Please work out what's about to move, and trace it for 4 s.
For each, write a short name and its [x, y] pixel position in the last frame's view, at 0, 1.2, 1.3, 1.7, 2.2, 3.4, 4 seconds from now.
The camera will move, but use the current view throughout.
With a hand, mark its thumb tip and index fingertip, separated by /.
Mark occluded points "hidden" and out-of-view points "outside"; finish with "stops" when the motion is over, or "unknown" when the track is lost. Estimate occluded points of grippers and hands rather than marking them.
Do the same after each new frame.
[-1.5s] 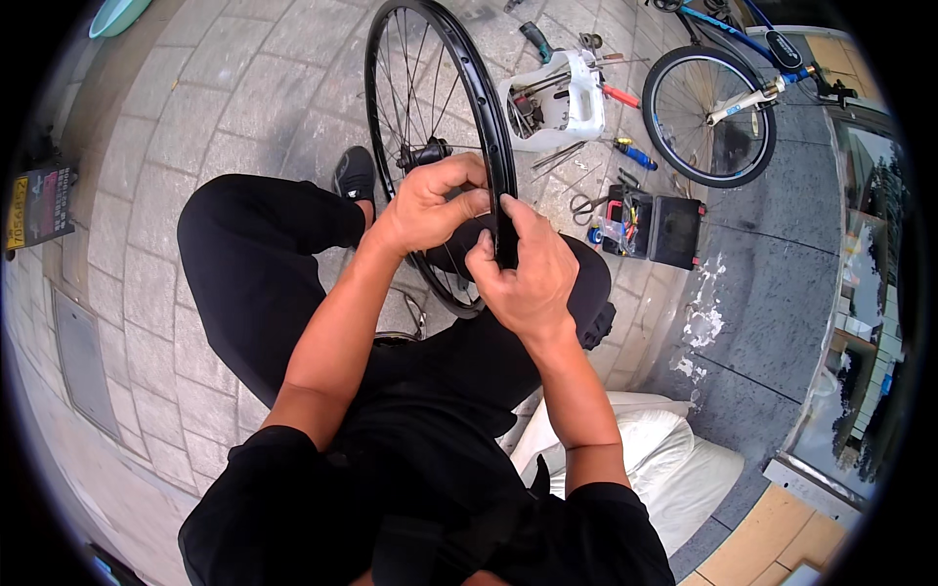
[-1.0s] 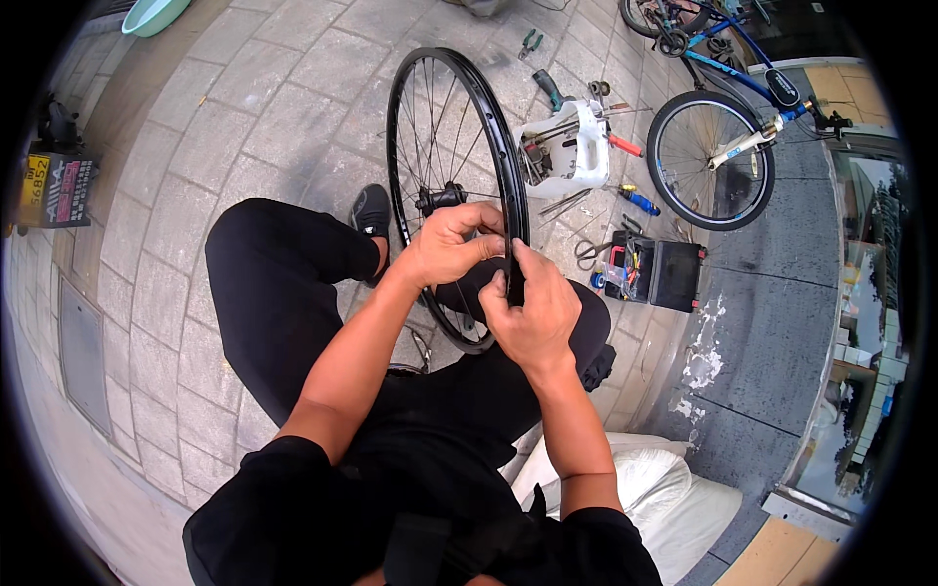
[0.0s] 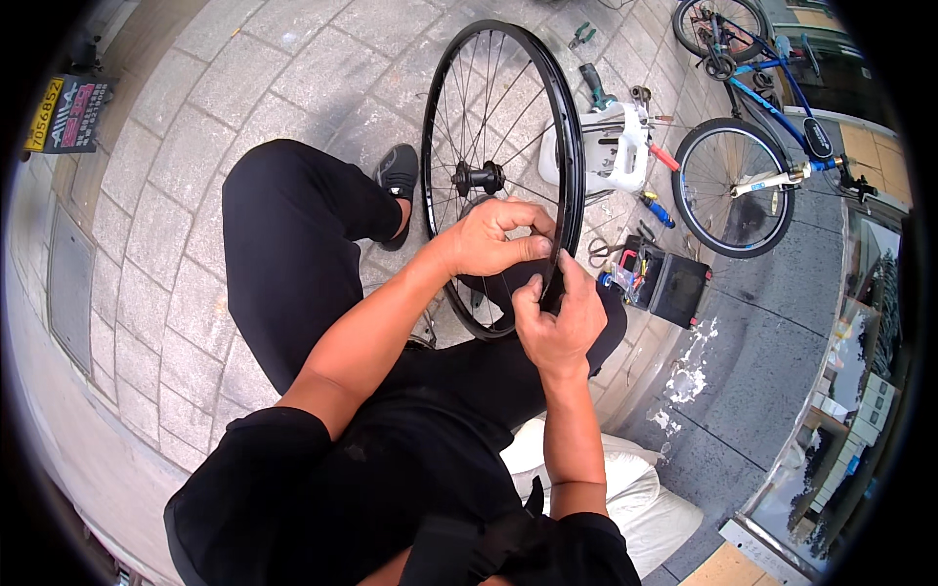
black spoked bicycle wheel without tire: [491, 177] [523, 184] [520, 184] [509, 184] [515, 182] stops
left hand: [550, 254]/[542, 246] [519, 237]/[522, 230] [518, 237]/[518, 227] [531, 237]/[535, 233] [528, 238]/[539, 230] [524, 238]/[532, 226] [519, 236]/[530, 225]

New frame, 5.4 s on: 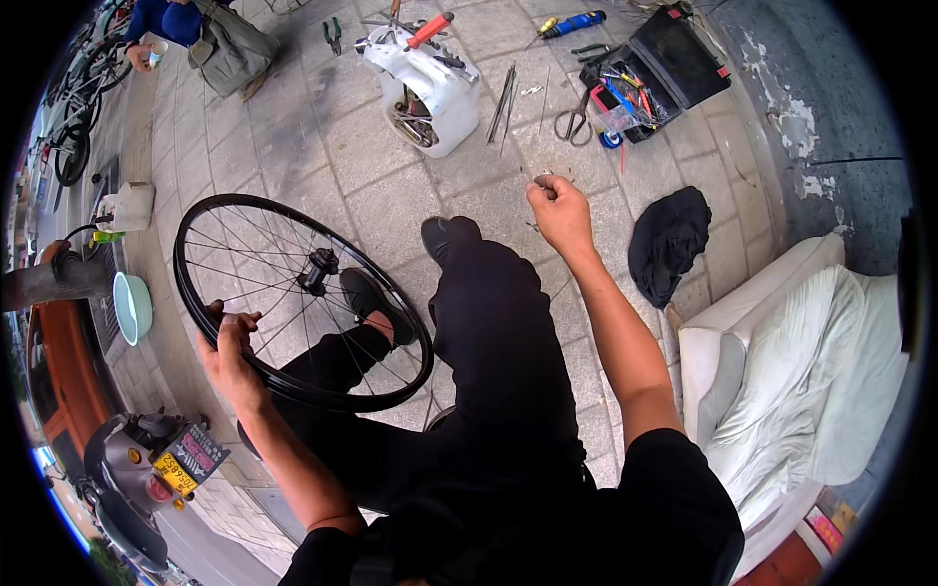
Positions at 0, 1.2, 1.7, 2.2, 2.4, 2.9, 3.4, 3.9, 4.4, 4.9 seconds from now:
black spoked bicycle wheel without tire: [308, 290] [272, 281] [287, 335] [297, 343] stops
thin metal spoke: hidden [541, 112] [520, 136] [356, 210] [367, 220] [348, 236] [341, 241] [347, 246] [336, 248] [327, 252]
left hand: [227, 318]/[222, 301] [194, 341]/[191, 311] [245, 364]/[234, 346] [254, 404]/[238, 382] [256, 420]/[239, 397] stops
right hand: [530, 187]/[538, 182] [520, 147]/[522, 155] [553, 115]/[545, 109] [336, 250]/[332, 246] [336, 267]/[333, 268] [323, 282]/[324, 283] [320, 288]/[320, 284] [320, 294]/[325, 298] [326, 251]/[330, 258] [318, 254]/[320, 261]

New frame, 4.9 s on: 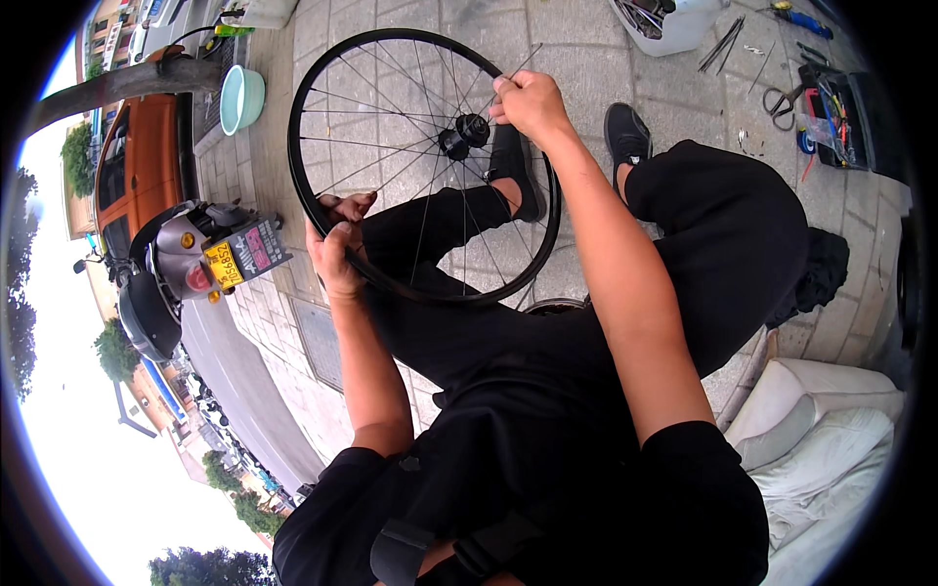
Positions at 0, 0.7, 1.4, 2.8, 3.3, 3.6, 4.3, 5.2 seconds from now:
black spoked bicycle wheel without tire: [435, 157] [436, 154] [433, 151] [483, 117] [475, 128] [477, 131] [530, 170] [512, 162]
thin metal spoke: [507, 82] [496, 97] [450, 129] hidden hidden hidden hidden hidden
left hand: [344, 227]/[336, 197] [342, 217]/[335, 187] [354, 198]/[348, 168] [428, 180]/[426, 174] [412, 197]/[404, 194] [434, 211]/[430, 215] [491, 170]/[495, 157] [550, 185]/[543, 180]
right hand: [497, 80]/[494, 89] [494, 80]/[495, 89] [501, 89]/[503, 108] [439, 210]/[443, 160] [426, 222]/[434, 171] [425, 222]/[436, 167] [510, 91]/[517, 83] [503, 107]/[510, 89]

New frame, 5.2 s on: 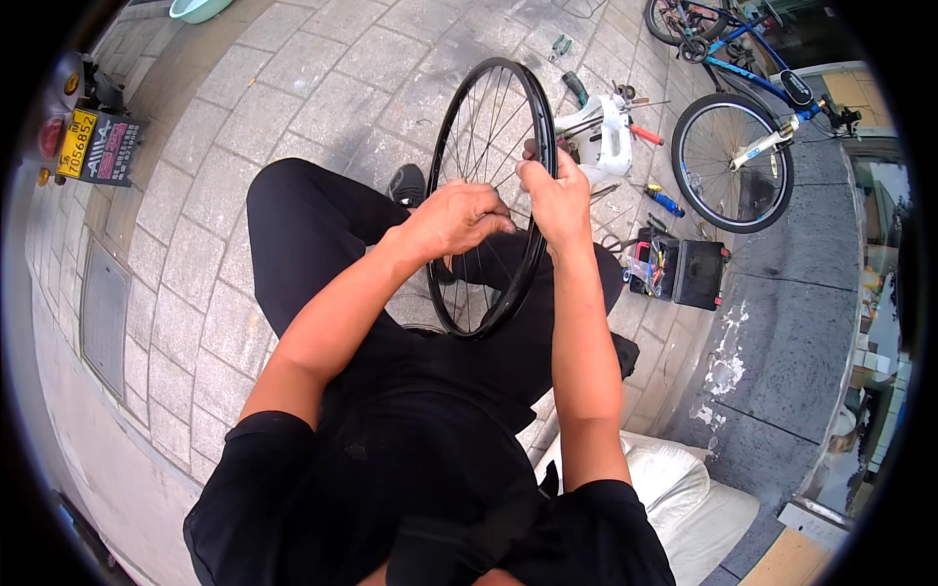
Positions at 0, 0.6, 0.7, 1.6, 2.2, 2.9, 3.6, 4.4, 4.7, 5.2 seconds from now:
left hand: [505, 225]/[500, 220] [510, 209]/[500, 206] [509, 209]/[498, 205] [495, 182]/[491, 189] [492, 185]/[493, 178] [473, 152]/[476, 157] [502, 146]/[491, 156] [487, 247]/[484, 222] [500, 259]/[487, 212] [529, 265]/[519, 246]
right hand: [523, 163]/[523, 156] [529, 213]/[517, 205] [529, 212]/[516, 205] [525, 180]/[524, 184] [527, 172]/[523, 174] [520, 166]/[503, 166] [529, 137]/[525, 137] [513, 246]/[519, 235] [503, 230]/[508, 214] [536, 229]/[537, 220]

